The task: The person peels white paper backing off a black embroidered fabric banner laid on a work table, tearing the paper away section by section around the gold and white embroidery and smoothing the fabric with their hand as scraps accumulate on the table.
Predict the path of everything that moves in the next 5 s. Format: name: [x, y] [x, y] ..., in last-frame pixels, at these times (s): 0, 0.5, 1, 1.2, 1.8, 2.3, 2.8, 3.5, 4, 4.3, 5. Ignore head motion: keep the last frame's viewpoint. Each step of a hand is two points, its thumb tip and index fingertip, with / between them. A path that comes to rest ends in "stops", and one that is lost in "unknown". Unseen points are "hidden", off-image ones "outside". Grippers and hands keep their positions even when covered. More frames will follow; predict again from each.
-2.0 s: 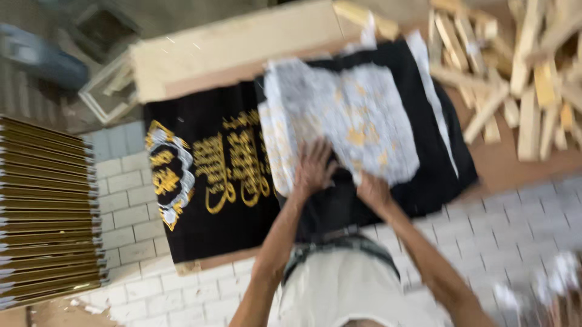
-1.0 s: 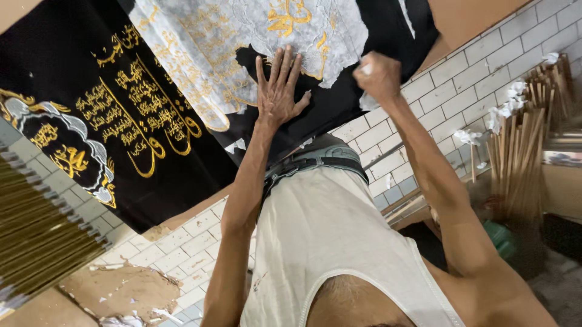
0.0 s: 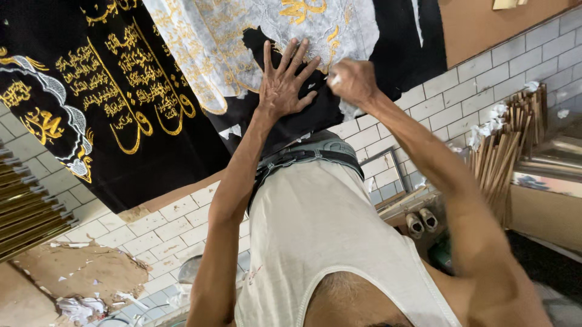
small wad of torn white paper: [335, 81] [464, 121] [444, 136] [445, 107] hidden hidden hidden hidden hidden hidden hidden
left hand: [318, 92]/[322, 54] [311, 97]/[315, 60] [281, 75]/[261, 35] [262, 63]/[230, 24] [242, 0]/outside [242, 0]/outside outside [194, 2]/outside [202, 12]/outside [204, 12]/outside [245, 17]/outside
right hand: [333, 74]/[337, 73] [465, 114]/[475, 112] [456, 116]/[458, 120] [463, 91]/[472, 93] outside outside outside outside outside outside outside

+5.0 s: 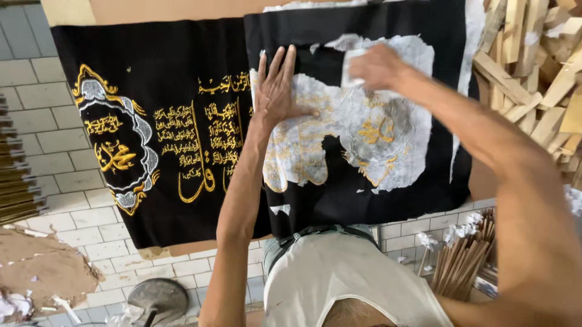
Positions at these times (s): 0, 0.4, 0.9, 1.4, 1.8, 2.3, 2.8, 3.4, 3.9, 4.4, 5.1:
crumpled bunch of white backing paper: [353, 69] [352, 74] [303, 92] [416, 89] [304, 108] [403, 106] [344, 66] [386, 85] [364, 71] [411, 79] [372, 111]
left hand: [321, 121]/[290, 47] [308, 127]/[286, 42] [294, 133]/[283, 52] [295, 133]/[285, 54] [294, 137]/[285, 53] [305, 126]/[291, 52] [338, 95]/[317, 12] [346, 93]/[339, 30] [348, 91]/[339, 31] [344, 59]/[341, 35] [356, 81]/[359, 69]
right hand: [365, 75]/[357, 72] [339, 84]/[344, 62] [283, 93]/[286, 82] [395, 73]/[401, 63] [286, 106]/[290, 96] [392, 86]/[403, 90] [319, 52]/[329, 35] [373, 57]/[385, 55] [354, 34]/[360, 36] [418, 51]/[420, 48] [381, 87]/[381, 90]

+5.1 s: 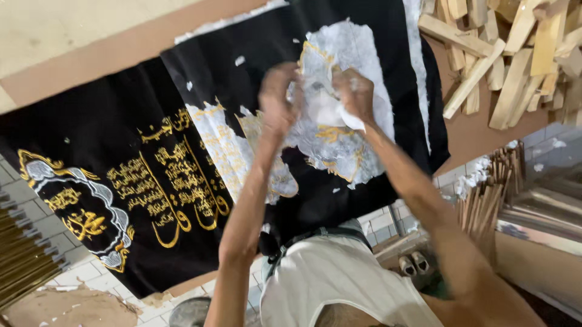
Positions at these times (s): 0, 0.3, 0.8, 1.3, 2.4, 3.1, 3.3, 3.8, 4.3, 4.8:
crumpled bunch of white backing paper: [327, 104] [347, 129] [294, 94] [326, 20] [339, 115] [369, 163] [355, 195] [248, 97] [288, 109] [249, 88]
left hand: [299, 81]/[297, 68] [346, 127]/[340, 112] [305, 86]/[299, 84] [349, 18]/[321, 7] [369, 88]/[345, 82] [371, 168]/[375, 143] [365, 211]/[366, 179] [230, 92]/[238, 82] [348, 86]/[322, 52] [290, 64]/[285, 43]
right hand: [332, 75]/[334, 78] [337, 109]/[330, 105] [357, 74]/[358, 59] [333, 46]/[348, 41] [366, 134]/[375, 116] [360, 198]/[360, 195] [367, 200]/[353, 195] [354, 97]/[351, 81] [313, 52]/[304, 40] [315, 49]/[299, 42]

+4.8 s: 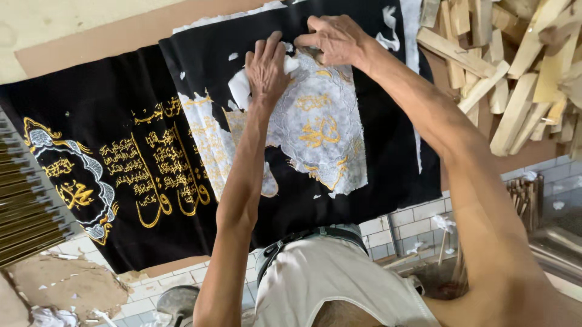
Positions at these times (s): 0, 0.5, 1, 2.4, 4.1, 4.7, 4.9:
crumpled bunch of white backing paper: [246, 84] [245, 85] [247, 85] [250, 85] [253, 78] [255, 127] [270, 146]
left hand: [289, 65]/[284, 43] [288, 64]/[284, 44] [295, 65]/[285, 45] [310, 65]/[305, 31] [213, 57]/[231, 62] [242, 108]/[242, 115] [271, 125]/[267, 128]
right hand: [315, 53]/[300, 44] [335, 51]/[326, 44] [321, 46]/[329, 37] [339, 63]/[344, 68] [456, 18]/[439, 20] [299, 141]/[291, 125] [315, 132]/[283, 126]

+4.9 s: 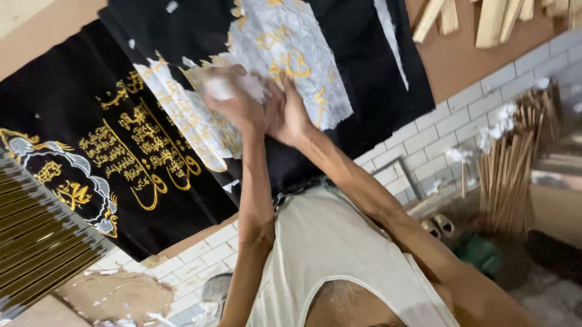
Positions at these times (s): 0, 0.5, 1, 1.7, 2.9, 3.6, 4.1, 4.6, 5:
crumpled bunch of white backing paper: [235, 88] [292, 68] [313, 64] [295, 125] [310, 115] [289, 104] [26, 169] hidden hidden
small white paper scrap: hidden hidden hidden hidden hidden hidden hidden [366, 122] [472, 162]
left hand: [227, 62]/[227, 71] [300, 60]/[294, 50] [333, 69]/[324, 31] [305, 138]/[297, 95] [319, 130]/[311, 76] [283, 99]/[277, 95] outside [353, 150]/[345, 114] [370, 133]/[382, 115]
right hand: [284, 70]/[251, 75] [351, 83]/[350, 69] [324, 104]/[332, 87] [318, 124]/[327, 113] [363, 38]/[365, 42] [320, 83]/[317, 67] [299, 102]/[296, 76] [351, 120]/[345, 110] [452, 162]/[473, 165]

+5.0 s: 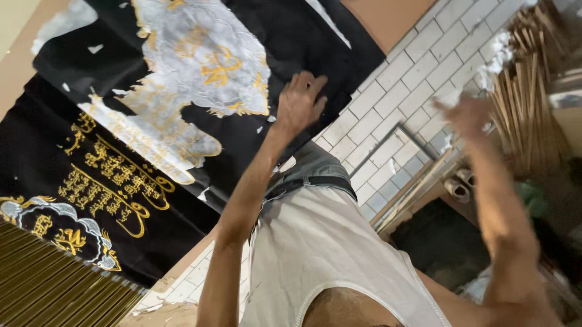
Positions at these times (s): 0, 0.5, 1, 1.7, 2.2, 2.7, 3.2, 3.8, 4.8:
black embroidered banner with white backing: [200, 91] [200, 91] [202, 98] [107, 212] [95, 202] stops
black embroidered banner with white backing: hidden hidden hidden [234, 63] [234, 63] [234, 63] [224, 75] [225, 50] [196, 58]
left hand: [325, 100]/[328, 77] [329, 63]/[337, 60] [310, 72]/[301, 68] [74, 325]/[66, 323] [134, 141]/[120, 127] [117, 89]/[93, 84] [109, 86]/[87, 82] [132, 81]/[93, 74] [121, 70]/[55, 77]
right hand: [429, 104]/[453, 101] [379, 81]/[383, 65] [331, 72]/[341, 67] [254, 102]/[246, 77] [188, 121]/[162, 104] outside outside outside [75, 62]/[63, 59]

